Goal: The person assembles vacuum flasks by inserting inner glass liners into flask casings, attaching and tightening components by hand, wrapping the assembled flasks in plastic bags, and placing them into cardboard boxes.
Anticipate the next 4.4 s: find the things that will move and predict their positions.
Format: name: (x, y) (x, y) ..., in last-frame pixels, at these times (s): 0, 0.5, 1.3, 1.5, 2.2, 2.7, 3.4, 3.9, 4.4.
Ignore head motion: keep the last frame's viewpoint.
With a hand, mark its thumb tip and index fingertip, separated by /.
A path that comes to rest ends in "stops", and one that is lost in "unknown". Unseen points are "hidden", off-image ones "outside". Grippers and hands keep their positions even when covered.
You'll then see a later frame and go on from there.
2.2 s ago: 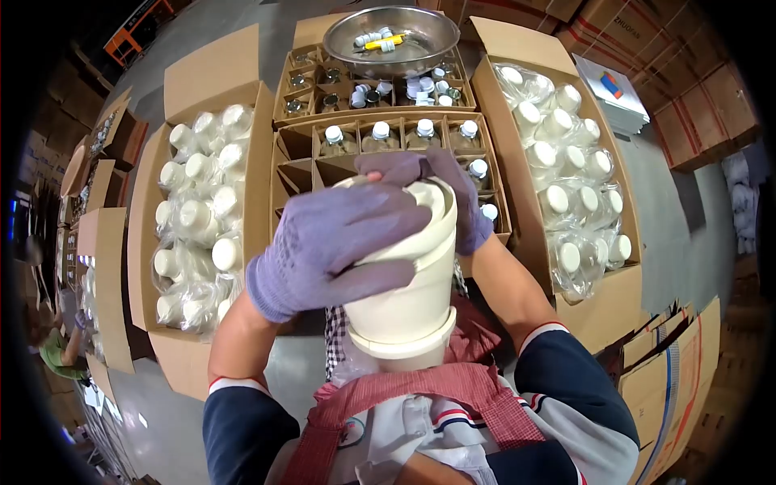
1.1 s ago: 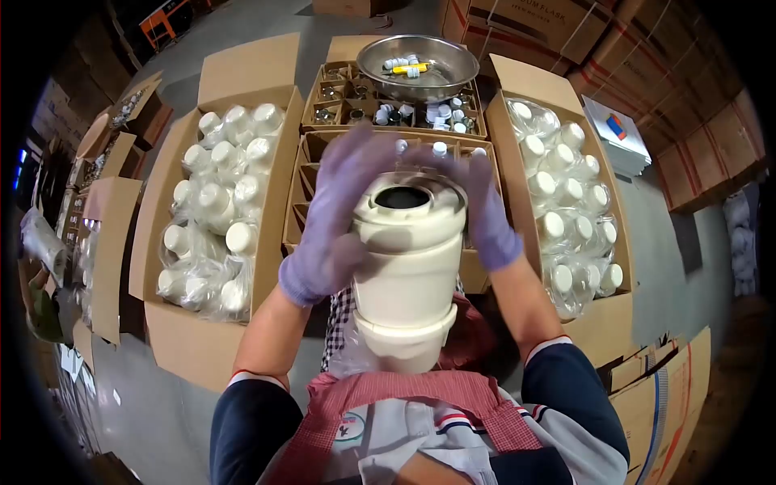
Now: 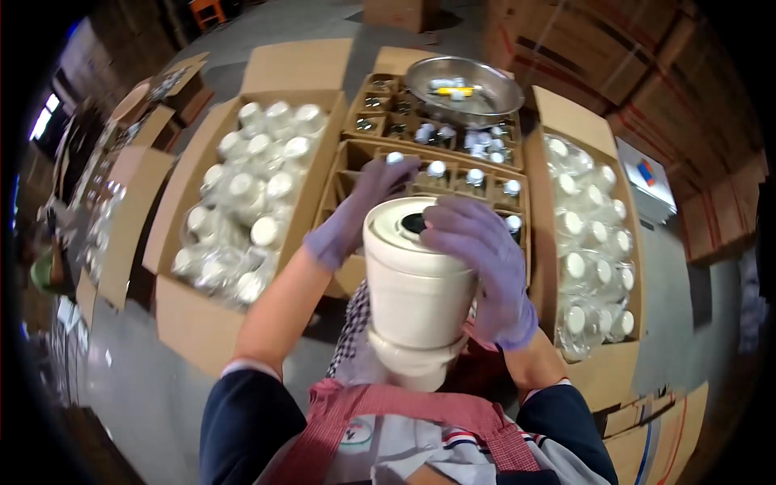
cream vacuum flask casing: (416, 303) (424, 304) (404, 305) (426, 298) (430, 303) (465, 340) (424, 300) (424, 300) (455, 308)
cream flask base cap: (418, 227) (429, 229) (409, 230) (437, 222) (442, 225) (536, 288) (434, 231) (434, 231) (484, 247)
clear plastic bag: (358, 361) (358, 361) (358, 361) (358, 361) (358, 361) (368, 355) (418, 169) (429, 174) (399, 252)
left hand: (390, 179)/(414, 173) (390, 163)/(413, 165) (435, 162)/(454, 167) (406, 138)/(415, 124) (439, 237)/(459, 163) (389, 335)/(376, 324) (342, 132)/(346, 135) (373, 157)/(375, 160) (427, 398)/(433, 395)
right hand: (475, 271)/(443, 228) (460, 239)/(460, 199) (413, 301)/(420, 216) (499, 234)/(470, 172) (535, 192)/(449, 196) (602, 281)/(529, 276) (497, 154)/(497, 137) (465, 186)/(468, 175) (481, 286)/(474, 263)

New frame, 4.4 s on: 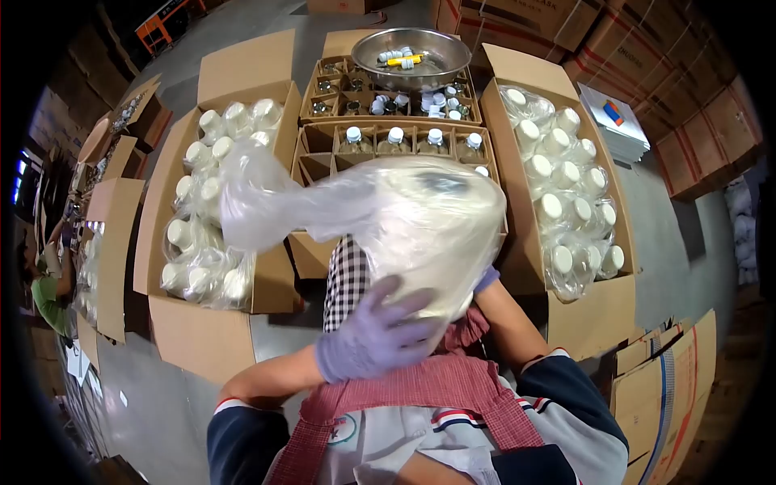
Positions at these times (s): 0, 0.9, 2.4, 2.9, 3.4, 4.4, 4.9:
cream vacuum flask casing: (427, 255) (248, 279) (204, 240) stops
clear plastic bag: (364, 212) (220, 233) (215, 238) stops
cream vacuum flask casing: hidden hidden (246, 238) (286, 225) (433, 347) (411, 234) (417, 216)
cream flask base cap: hidden hidden hidden (414, 204) (468, 252) (410, 143) (408, 132)
clear plastic bag: hidden hidden (250, 248) (289, 238) (449, 296) (340, 298) (340, 298)
left hand: (415, 349)/(419, 344) (207, 280)/(232, 257) (266, 216)/(262, 218) (192, 221)/(194, 196) (448, 235)/(446, 179) (383, 148)/(416, 122) (416, 176)/(409, 121)
right hand: (450, 230)/(439, 209) (268, 296)/(246, 245) (366, 222)/(370, 209) (459, 253)/(462, 172) (546, 224)/(520, 184) (444, 146)/(423, 133) (463, 111)/(431, 114)

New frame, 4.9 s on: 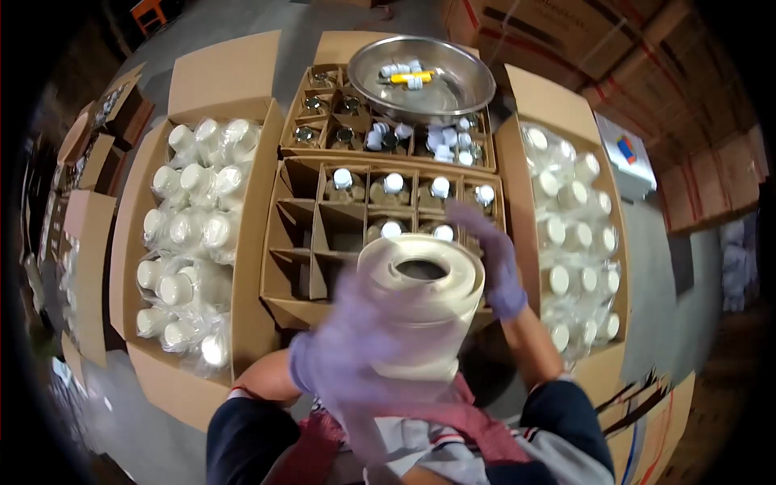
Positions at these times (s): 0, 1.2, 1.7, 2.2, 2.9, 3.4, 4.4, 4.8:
cream vacuum flask casing: (415, 327) (395, 377) (395, 377) (395, 377) (395, 377) (395, 377) (387, 383) (393, 378)
cream flask base cap: (420, 269) hidden (454, 274) (440, 231) (535, 433) (422, 384) (401, 387) (369, 422)
silver glass flask liner: hidden (483, 441) (422, 369) (416, 380) (416, 406) (415, 429) hidden hidden
left hand: (424, 337)/(424, 252) (470, 448)/(566, 448) (425, 396)/(429, 348) (448, 367)/(453, 322) outside (379, 408)/(401, 338) (360, 465)/(371, 367) (339, 390)/(349, 316)
right hand: (501, 239)/(451, 217) (566, 218)/(451, 170) (492, 258)/(468, 227) (427, 246)/(432, 224) (499, 365)/(539, 286) (537, 296)/(463, 273) (557, 262)/(461, 260) outside/(406, 419)

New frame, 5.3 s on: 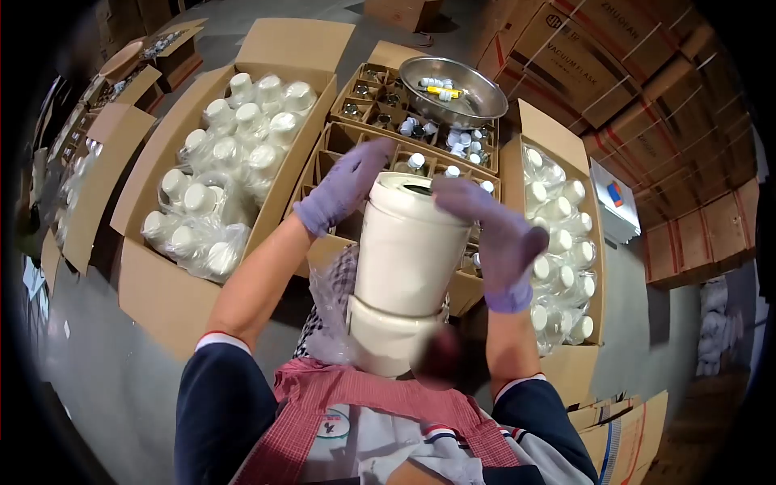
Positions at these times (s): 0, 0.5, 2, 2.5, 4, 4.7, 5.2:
cream vacuum flask casing: (406, 273) (407, 274) (398, 336) (394, 334) (378, 296) (399, 297) (415, 318)
cream flask base cap: (416, 193) (419, 196) (428, 285) (427, 302) (395, 225) (419, 223) (452, 269)
clear plastic bag: (330, 315) (330, 315) (330, 315) (330, 315) (330, 315) (330, 315) (318, 273)
left hand: (405, 164)/(405, 140) (395, 140)/(415, 146) (434, 284)/(451, 266) (442, 306)/(405, 289) (419, 182)/(435, 163) (424, 196)/(445, 159) (331, 164)/(340, 171)
right hand: (544, 205)/(449, 175) (477, 216)/(443, 192) (486, 255)/(457, 228) (497, 275)/(460, 264) (389, 334)/(413, 238) (468, 261)/(440, 216) (533, 304)/(466, 259)

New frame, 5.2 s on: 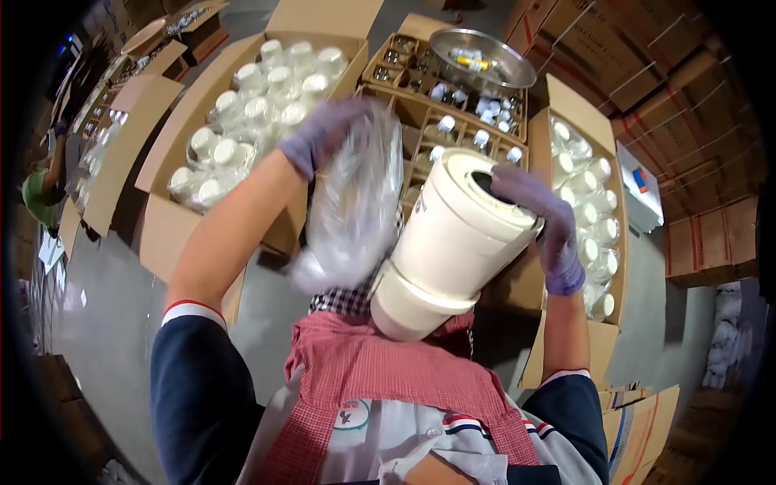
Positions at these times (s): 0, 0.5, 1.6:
cream vacuum flask casing: (446, 252) (425, 227) (425, 227)
cream flask base cap: (487, 188) (438, 158) hidden
clear plastic bag: (352, 200) (405, 106) (325, 86)
left hand: (370, 100)/(377, 109) (384, 55)/(380, 61) (384, 96)/(420, 104)
right hand: (568, 218)/(500, 186) (478, 123)/(471, 111) (466, 7)/(440, 20)

